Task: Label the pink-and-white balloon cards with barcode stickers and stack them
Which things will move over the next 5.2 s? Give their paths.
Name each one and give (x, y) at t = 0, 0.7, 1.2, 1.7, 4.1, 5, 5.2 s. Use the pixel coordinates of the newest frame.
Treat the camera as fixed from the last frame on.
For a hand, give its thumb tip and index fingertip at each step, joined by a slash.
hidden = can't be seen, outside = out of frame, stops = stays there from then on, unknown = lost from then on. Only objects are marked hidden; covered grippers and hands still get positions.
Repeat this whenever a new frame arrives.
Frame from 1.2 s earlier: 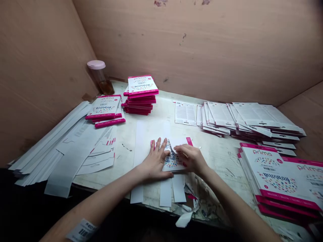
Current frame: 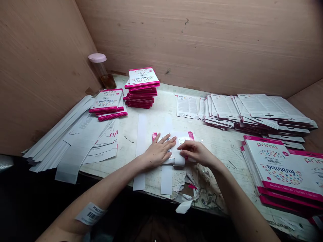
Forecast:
bundle of pink-and-white balloon cards: (173, 147) (173, 146) (176, 151) (173, 151) outside outside outside
white paper strip: (141, 148) (141, 148) (141, 148) (141, 148) (141, 149) (164, 161) (173, 157)
white paper strip: (167, 175) (167, 175) (167, 175) (167, 175) (167, 175) (199, 165) (207, 163)
white paper strip: hidden hidden hidden hidden hidden (200, 166) (208, 164)
left hand: (172, 153)/(178, 144) (178, 158)/(178, 139) (176, 152)/(177, 137) (176, 155)/(176, 136) (153, 181)/(152, 157) (155, 184)/(164, 179) (169, 180)/(175, 177)
right hand: (179, 150)/(178, 149) (177, 145)/(177, 149) (142, 171)/(138, 166) unknown

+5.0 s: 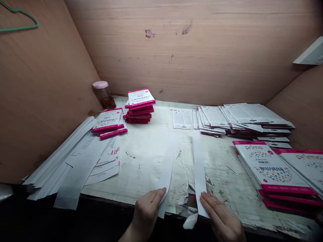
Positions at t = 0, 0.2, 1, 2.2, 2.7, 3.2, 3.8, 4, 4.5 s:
white paper strip: (167, 173) (175, 168) (174, 166) (174, 163) stops
white paper strip: (199, 173) (208, 170) (196, 172) (191, 163) stops
white paper strip: (199, 173) (207, 170) (204, 162) stops
white paper strip: hidden hidden hidden hidden hidden (86, 142) (148, 166) (145, 167) (143, 169)
white paper strip: hidden hidden hidden hidden hidden (95, 142) (154, 166) (154, 160) (161, 177)
left hand: (160, 198)/(168, 191) (173, 191)/(178, 188) (180, 199)/(176, 174) (61, 152)/(57, 154) (53, 155)/(54, 148) (100, 152)/(100, 151) (154, 159)/(152, 160) (148, 160)/(145, 159) (144, 161)/(139, 153)
right hand: (214, 214)/(203, 200) (212, 218)/(207, 202) (196, 174)/(199, 169) unknown

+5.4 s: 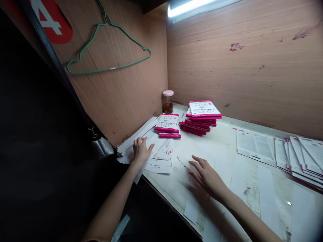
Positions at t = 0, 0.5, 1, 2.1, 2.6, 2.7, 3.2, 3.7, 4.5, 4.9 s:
long strip of barcode stickers: (146, 156) (142, 157) (141, 162) outside (152, 185) (150, 200) (144, 212) (132, 226) (138, 221) (127, 227)
white barcode sticker: hidden hidden hidden hidden hidden hidden hidden hidden (152, 213) outside
left hand: (153, 143)/(148, 137) (147, 158)/(139, 151) (135, 187)/(135, 184) (129, 201)/(132, 193) outside/(141, 240) outside (159, 179)/(161, 175) (156, 180)/(160, 179) (161, 182)/(165, 179) (163, 169)/(164, 168)

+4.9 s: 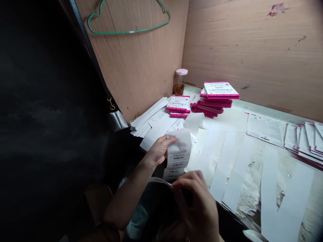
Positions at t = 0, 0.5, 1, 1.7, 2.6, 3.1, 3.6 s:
long strip of barcode stickers: (178, 151) (180, 149) (182, 146) (187, 141) (183, 146) (179, 147) (179, 147)
white barcode sticker: (160, 182) (157, 174) stops
white barcode sticker: hidden (180, 151) (183, 152) (163, 150) (161, 138) stops
white barcode sticker: hidden hidden hidden hidden (186, 155) (186, 174) (150, 172)
left hand: (180, 137)/(181, 137) (181, 133)/(180, 134) (185, 141)/(183, 139) (187, 140)/(187, 137) (186, 143)/(186, 139) (182, 132)/(183, 132) (180, 125)/(180, 126)
right hand: (177, 183)/(175, 186) (186, 157)/(189, 151) (193, 158)/(191, 151) (173, 155)/(177, 157) (194, 159)/(194, 152) (187, 178)/(186, 182) (179, 162)/(187, 153)

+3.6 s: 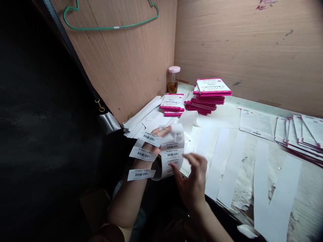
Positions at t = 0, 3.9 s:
long strip of barcode stickers: (173, 148) (175, 142)
left hand: (172, 125)/(173, 126) (180, 129)/(181, 129)
right hand: (173, 163)/(180, 153) (183, 149)/(186, 151)

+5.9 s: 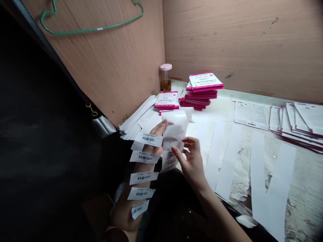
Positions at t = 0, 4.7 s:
long strip of barcode stickers: (173, 136) (186, 139)
right hand: (177, 150)/(183, 145) (322, 133)/(314, 126)

